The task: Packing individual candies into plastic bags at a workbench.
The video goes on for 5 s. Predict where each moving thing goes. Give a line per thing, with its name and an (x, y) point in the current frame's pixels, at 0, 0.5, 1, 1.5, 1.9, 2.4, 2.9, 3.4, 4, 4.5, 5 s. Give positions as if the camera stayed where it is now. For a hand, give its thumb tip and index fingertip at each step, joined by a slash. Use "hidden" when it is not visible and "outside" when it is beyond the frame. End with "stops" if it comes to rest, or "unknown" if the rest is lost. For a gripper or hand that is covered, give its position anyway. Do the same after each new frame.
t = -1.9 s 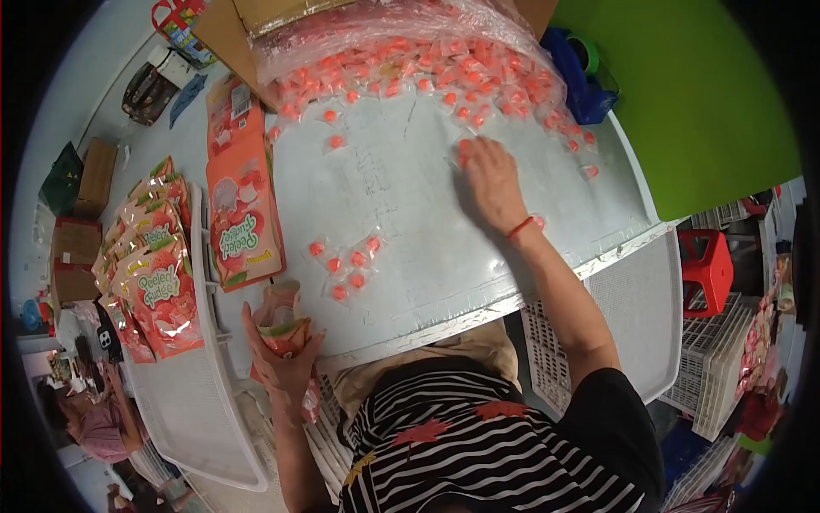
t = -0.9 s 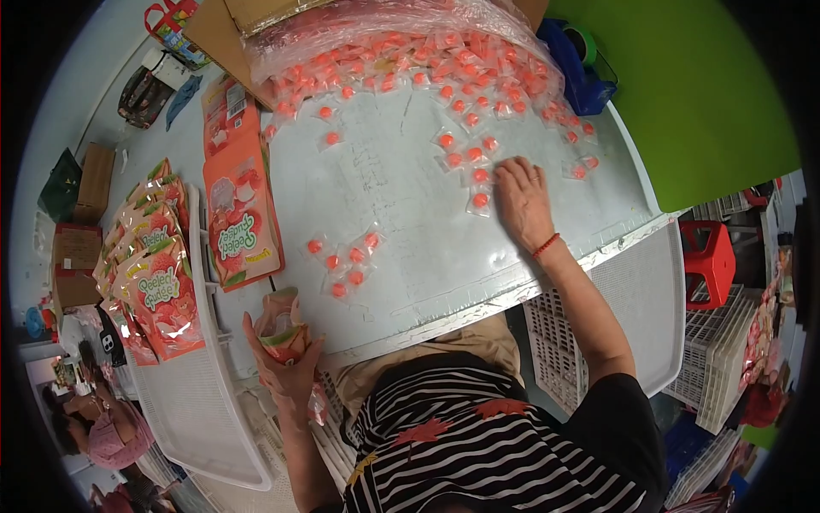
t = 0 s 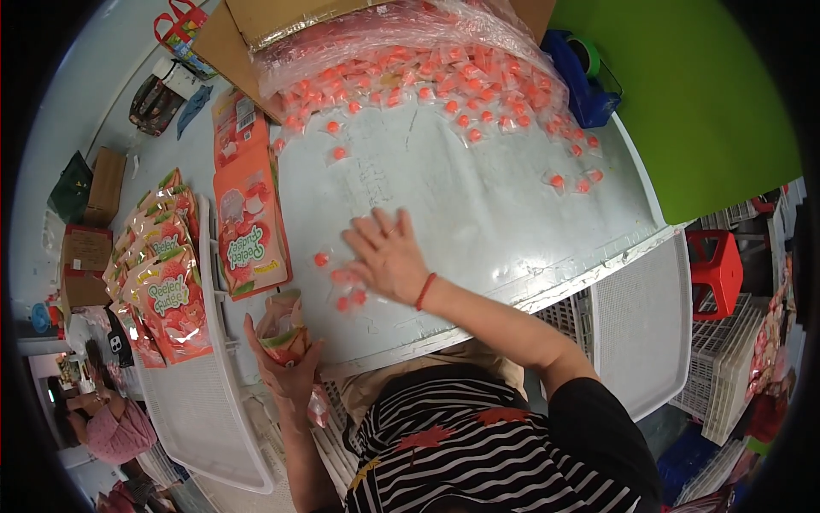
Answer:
pink Peeled Fudge pouch: (283, 340) (276, 350) (280, 348) (278, 357) (288, 344) (298, 305) (306, 301) (308, 303) (310, 301) (306, 295) (261, 292)
bunch of wrapped red candies: (375, 256) (357, 259) (357, 259) (357, 259) (357, 259) (357, 259) hidden hidden hidden hidden (346, 275)
bunch of wrapped red candies: (342, 282) (342, 303) stops
bunch of wrapped red candies: (471, 121) (462, 123) (444, 174) (432, 168) (406, 177) (413, 196) (343, 239) (348, 257) hidden hidden hidden
left hand: (318, 344)/(248, 315) (307, 354)/(239, 329) (311, 352)/(241, 326) (311, 359)/(240, 334) (330, 350)/(253, 318) (349, 304)/(281, 264) (368, 284)/(301, 247) (365, 285)/(299, 252) (381, 291)/(311, 251) (367, 286)/(285, 252) (304, 275)/(205, 263)
right hand: (354, 264)/(352, 235) (442, 136)/(444, 114) (567, 175)/(571, 162) (416, 184)/(421, 149) (383, 190)/(393, 155) (393, 202)/(394, 193) (328, 224)/(337, 224) (337, 241)/(354, 244) (316, 244)/(326, 250) (299, 246)/(298, 239) (346, 294)/(340, 247)

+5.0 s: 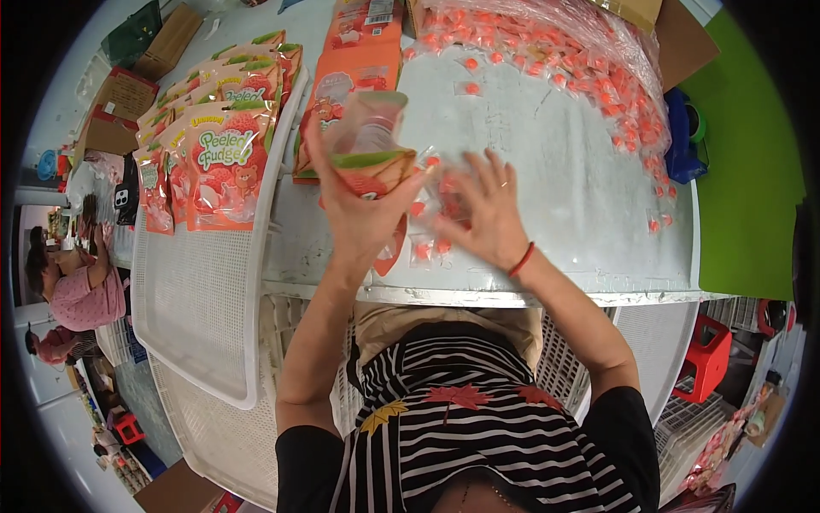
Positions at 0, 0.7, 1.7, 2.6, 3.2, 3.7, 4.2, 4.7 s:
pink Peeled Fudge pouch: (369, 173) (365, 221) (373, 209) (279, 239) (375, 205) (381, 205) (402, 208) (428, 207)
bunch of wrapped red candies: (448, 199) (452, 181) (418, 183) hidden hidden hidden hidden hidden
bunch of wrapped red candies: (429, 237) hidden hidden (416, 177) (448, 128) (413, 175) hidden hidden
left hand: (423, 177)/(315, 116) (420, 232)/(370, 169) (450, 210)/(406, 149) (307, 235)/(252, 222) (436, 216)/(345, 160) (441, 205)/(363, 159) (454, 216)/(355, 147) (385, 149)/(407, 164)
right hand: (436, 217)/(452, 170) (447, 175)/(452, 172) (396, 170)/(405, 158) (396, 194)/(406, 159) (468, 81)/(450, 97) (423, 152)/(425, 148) (401, 190)/(407, 170) (447, 216)/(457, 188)

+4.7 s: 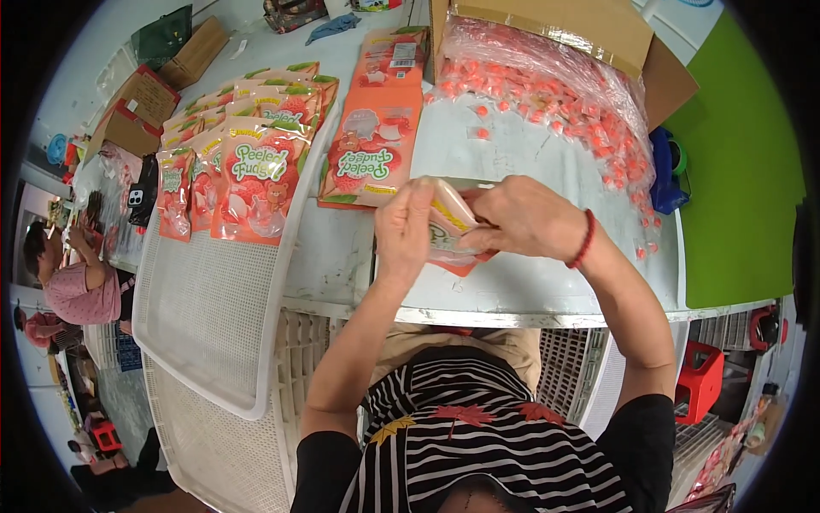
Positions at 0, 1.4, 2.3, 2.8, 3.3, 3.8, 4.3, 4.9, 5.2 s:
pink Peeled Fudge pouch: (451, 231) (465, 263) (447, 244) (424, 245) (248, 180) (156, 235) (205, 176) stops
left hand: (420, 179)/(433, 194) (442, 221)/(452, 215) (416, 218)/(423, 207) (412, 208)/(417, 199) (306, 219)/(208, 185) (191, 230)/(166, 231) (236, 184)/(196, 201) (230, 177)/(196, 201) (230, 173)/(197, 195)
right hand: (467, 239)/(475, 216) (491, 241)/(501, 229) (492, 240)/(502, 226) (463, 237)/(485, 219) (304, 169)/(327, 171) (229, 220)/(216, 184) (265, 232)/(248, 186) (267, 211)/(251, 191) (380, 234)/(368, 210)

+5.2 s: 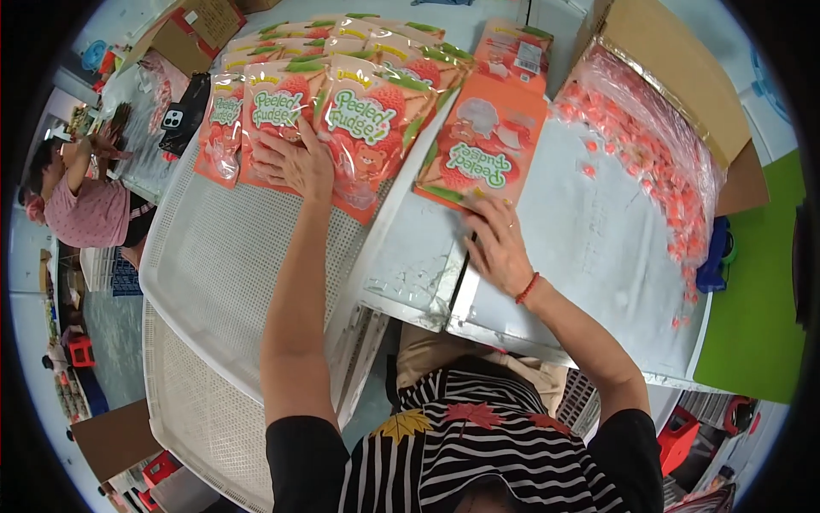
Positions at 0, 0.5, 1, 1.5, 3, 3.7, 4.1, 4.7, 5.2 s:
pink Peeled Fudge pouch: (484, 145) (484, 145) (484, 149) (495, 144) (561, 234) (573, 296) (557, 288) (490, 259) (491, 258)
bunch of wrapped red candies: hidden hidden hidden hidden hidden hidden hidden (571, 108) (599, 163)
left hand: (306, 119)/(254, 134) (355, 126)/(319, 97) (446, 206)/(458, 196) (487, 209)/(470, 199) (589, 296)/(614, 278) (575, 343)/(634, 301) (573, 312)/(608, 286) (513, 266)/(510, 209) (510, 261)/(511, 203)
right hand: (469, 241)/(468, 214) (491, 215)/(502, 182) (498, 221)/(508, 188) (544, 238)/(546, 224) (587, 279)/(575, 267) (612, 284)/(597, 252) (589, 291)/(573, 275) (551, 105)/(574, 87) (582, 174)/(586, 155)

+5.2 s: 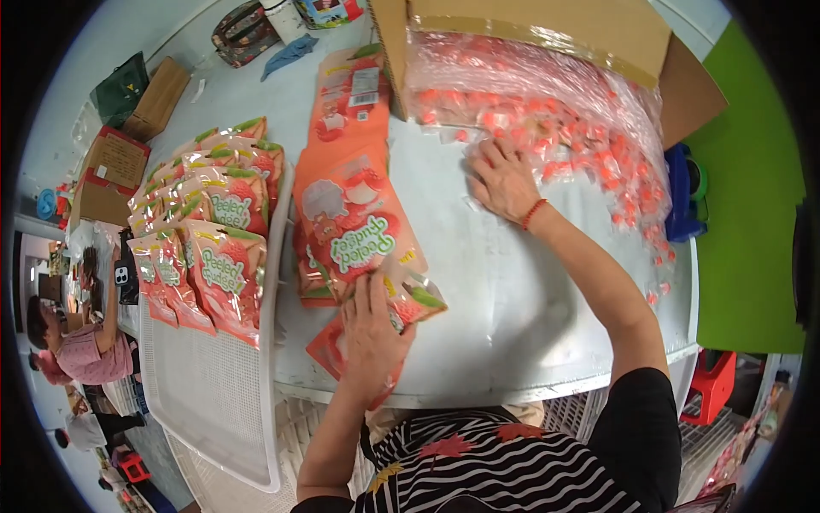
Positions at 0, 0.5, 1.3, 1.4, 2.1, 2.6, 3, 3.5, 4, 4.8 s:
pink Peeled Fudge pouch: (378, 331) (362, 358) (347, 372) (347, 369) stops
bunch of wrapped red candies: (491, 160) (507, 258) (501, 279) (490, 285) (450, 350) stops
bunch of wrapped red candies: hidden hidden hidden hidden (544, 219) (541, 228) (522, 224) (462, 288) stops
bunch of wrapped red candies: hidden hidden hidden hidden hidden hidden hidden (526, 168) (511, 196) (511, 205)
left hand: (410, 320)/(378, 270) (389, 353)/(347, 307) (371, 366)/(324, 327) (370, 364)/(324, 326) (363, 362)/(316, 323) stops
right hand: (474, 182)/(473, 158) (506, 250)/(504, 222) (473, 270)/(476, 237) (451, 281)/(458, 248) (535, 227)/(538, 208) (614, 225)/(600, 215) (492, 226)/(512, 204) (484, 212)/(490, 190) (504, 210)/(504, 186) (548, 227)/(555, 219)

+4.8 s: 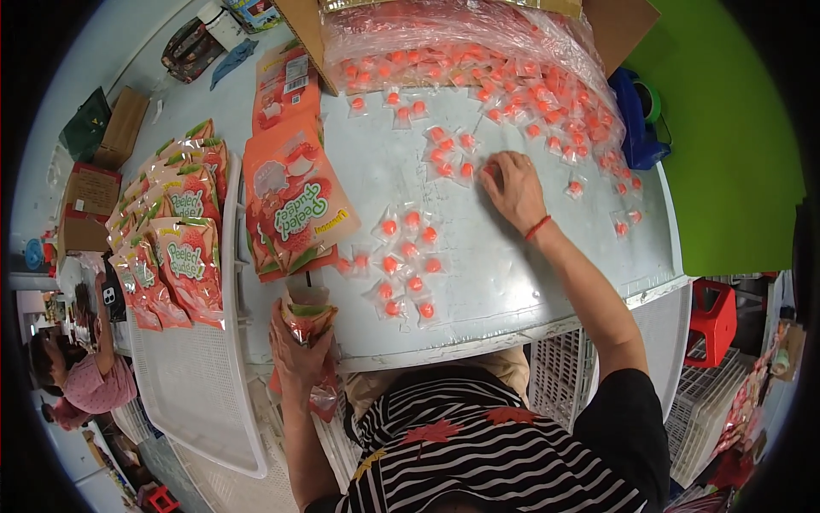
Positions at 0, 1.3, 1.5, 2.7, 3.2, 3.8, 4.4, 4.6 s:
pink Peeled Fudge pouch: (307, 336) (352, 268) (350, 269) (325, 306) (340, 293) (336, 285) (289, 306) (271, 326)
bunch of wrapped red candies: (410, 244) hidden hidden (397, 233) (373, 213) (353, 221) hidden hidden
bunch of wrapped red candies: (450, 154) (386, 191) (373, 214) hidden hidden hidden hidden hidden
left hand: (327, 331)/(278, 298) (395, 259)/(330, 212) (398, 257)/(331, 209) (360, 298)/(301, 256) (380, 289)/(316, 245) (372, 284)/(308, 239) (324, 298)/(240, 279) (307, 326)/(232, 309)
right hand: (491, 169)/(499, 161) (386, 149)/(377, 158) (376, 195)/(372, 203) (376, 225)/(387, 223) (361, 198)/(361, 211) (347, 220)/(339, 208) (406, 270)/(421, 219) (401, 279)/(412, 223)

